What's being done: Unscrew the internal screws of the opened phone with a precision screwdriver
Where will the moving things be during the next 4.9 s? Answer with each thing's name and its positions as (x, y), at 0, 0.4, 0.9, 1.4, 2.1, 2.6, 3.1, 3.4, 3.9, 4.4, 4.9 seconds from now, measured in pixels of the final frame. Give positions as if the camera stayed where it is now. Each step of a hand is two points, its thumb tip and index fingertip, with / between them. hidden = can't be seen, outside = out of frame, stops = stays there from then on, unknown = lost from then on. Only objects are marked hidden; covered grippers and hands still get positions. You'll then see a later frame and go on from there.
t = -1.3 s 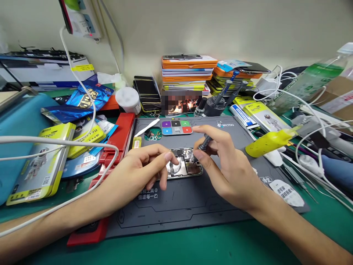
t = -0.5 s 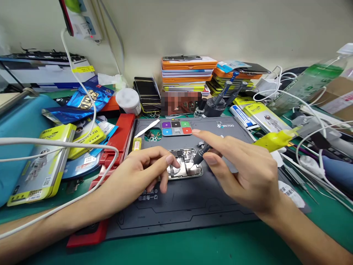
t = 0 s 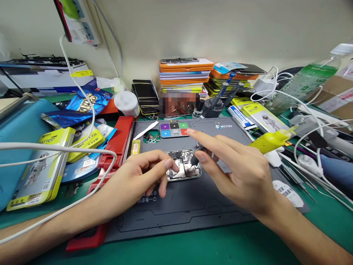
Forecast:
opened smartphone: (180, 165) (180, 165) (179, 166) (177, 170) (175, 169) (185, 176) (190, 181) (194, 175) (195, 169) (193, 166) (193, 165)
grey precision screwdriver: (196, 158) (196, 157) (198, 152) (222, 128) (212, 137) hidden hidden hidden hidden hidden (228, 140)
left hand: (175, 159)/(174, 173) (177, 160)/(175, 175) (174, 183)/(185, 166) (166, 181)/(179, 161) (177, 181)/(179, 158) (200, 187)/(191, 156) (188, 215)/(198, 182) (197, 212)/(202, 185) (202, 209)/(181, 191) (197, 200)/(175, 192) (200, 204)/(172, 190)
right hand: (200, 151)/(191, 133) (200, 149)/(189, 132) (191, 154)/(187, 134) (217, 126)/(219, 104) (201, 144)/(204, 132) unknown

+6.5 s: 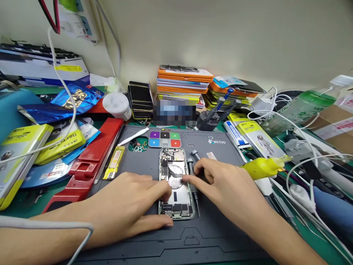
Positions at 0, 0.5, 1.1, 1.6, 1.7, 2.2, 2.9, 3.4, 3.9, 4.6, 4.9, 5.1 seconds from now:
grey precision screwdriver: (194, 184) (195, 175) (187, 190) (179, 199) (179, 199) (174, 204) (172, 205) (181, 191) (191, 206) (186, 212) hidden hidden
left hand: (171, 219)/(164, 203) (168, 206)/(164, 201) (162, 197)/(161, 200) (163, 199)/(162, 197) (163, 199)/(163, 196) (164, 200)/(161, 200) (162, 199)/(160, 201) (165, 199)/(167, 202) (155, 194)/(151, 203) (156, 192)/(149, 200) (158, 196)/(156, 197) (158, 193)/(155, 198)
right hand: (185, 172)/(197, 177) (198, 164)/(195, 154) (190, 192)/(203, 163) (182, 205)/(186, 184) (184, 205)/(187, 184) (174, 206)/(166, 192) (170, 223)/(164, 187) (186, 193)/(197, 162) (196, 211)/(189, 182) (183, 209)/(172, 208) unknown

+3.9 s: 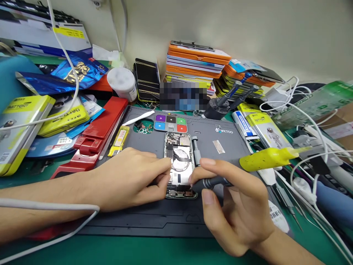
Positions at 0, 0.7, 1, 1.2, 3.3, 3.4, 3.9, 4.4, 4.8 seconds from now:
grey precision screwdriver: (204, 185) (198, 190) hidden hidden (210, 172) (220, 163) (219, 186) (213, 185) (215, 185)
left hand: (161, 174)/(157, 182) (161, 173)/(155, 180) (163, 177)/(161, 178) (163, 175)/(160, 179) (178, 188)/(170, 177) (178, 188)/(171, 179) (172, 182)/(170, 184) (173, 175)/(167, 179) (173, 174)/(166, 179)
right hand: (203, 192)/(205, 160) (190, 189)/(182, 186) unknown

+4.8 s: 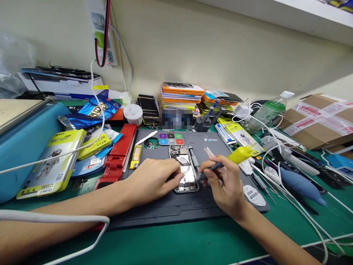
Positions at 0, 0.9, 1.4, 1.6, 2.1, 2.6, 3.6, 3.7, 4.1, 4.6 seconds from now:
grey precision screwdriver: (206, 173) (202, 174) (199, 166) (201, 164) (193, 169) (199, 166) (205, 159) stops
left hand: (180, 174)/(175, 179) (186, 177)/(175, 178) (185, 178)/(180, 178) (180, 169)/(179, 173) (178, 166)/(179, 171) (182, 178)/(185, 184) (189, 179)/(192, 181) (189, 180)/(192, 181) (187, 169)/(188, 177) (182, 166)/(177, 173)
right hand: (206, 171)/(209, 158) (203, 177)/(201, 160) (195, 169)/(189, 156) (203, 160)/(203, 143) (192, 170)/(193, 153) (203, 165)/(208, 148) (210, 153)/(213, 138) (211, 152)/(213, 138) (212, 150)/(215, 137) (211, 149)/(212, 138)

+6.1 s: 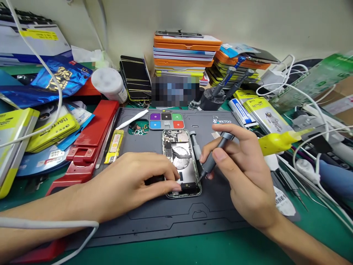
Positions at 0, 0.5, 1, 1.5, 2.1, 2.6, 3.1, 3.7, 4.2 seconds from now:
grey precision screwdriver: (212, 160) (214, 168) (240, 158) (192, 179) (201, 177) (205, 181) (208, 175) stops
left hand: (179, 181)/(175, 187) (178, 185)/(179, 193) (166, 157)/(146, 172) (156, 149)/(154, 154) (146, 148)/(154, 152) (148, 150)/(151, 157) (122, 160)/(138, 168) (152, 143)/(147, 152) (172, 193)/(182, 203)
right hand: (215, 148)/(214, 127) (218, 155)/(213, 132) (231, 149)/(228, 130) (189, 183)/(184, 177) (190, 182)/(191, 186) (189, 183)/(191, 187) (191, 176)/(191, 184) (189, 182)/(189, 181) (194, 177)/(191, 187)

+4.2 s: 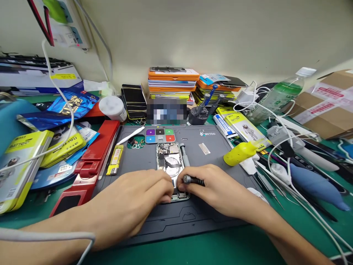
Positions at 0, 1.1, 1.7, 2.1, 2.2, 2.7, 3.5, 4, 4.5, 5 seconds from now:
grey precision screwdriver: (194, 180) (209, 149) (204, 153) (190, 158) (189, 160) (192, 162) (190, 159) (190, 160) (189, 160) (197, 156)
left hand: (162, 194)/(171, 204) (171, 210)/(175, 215) (163, 158)/(153, 175) (175, 174)/(165, 183) (175, 176)/(166, 183) (174, 178)/(170, 182) (175, 172)/(171, 178) (175, 175)/(170, 182) (174, 177)/(171, 183) (168, 236)/(182, 228)
right hand: (182, 183)/(180, 191) (207, 144)/(202, 128) (206, 148)/(214, 131) (196, 153)/(198, 143) (197, 153)/(198, 143) (200, 156)/(201, 147) (198, 151)/(198, 141) (197, 152)/(198, 143) (197, 150)/(196, 140) (202, 144)/(199, 133)

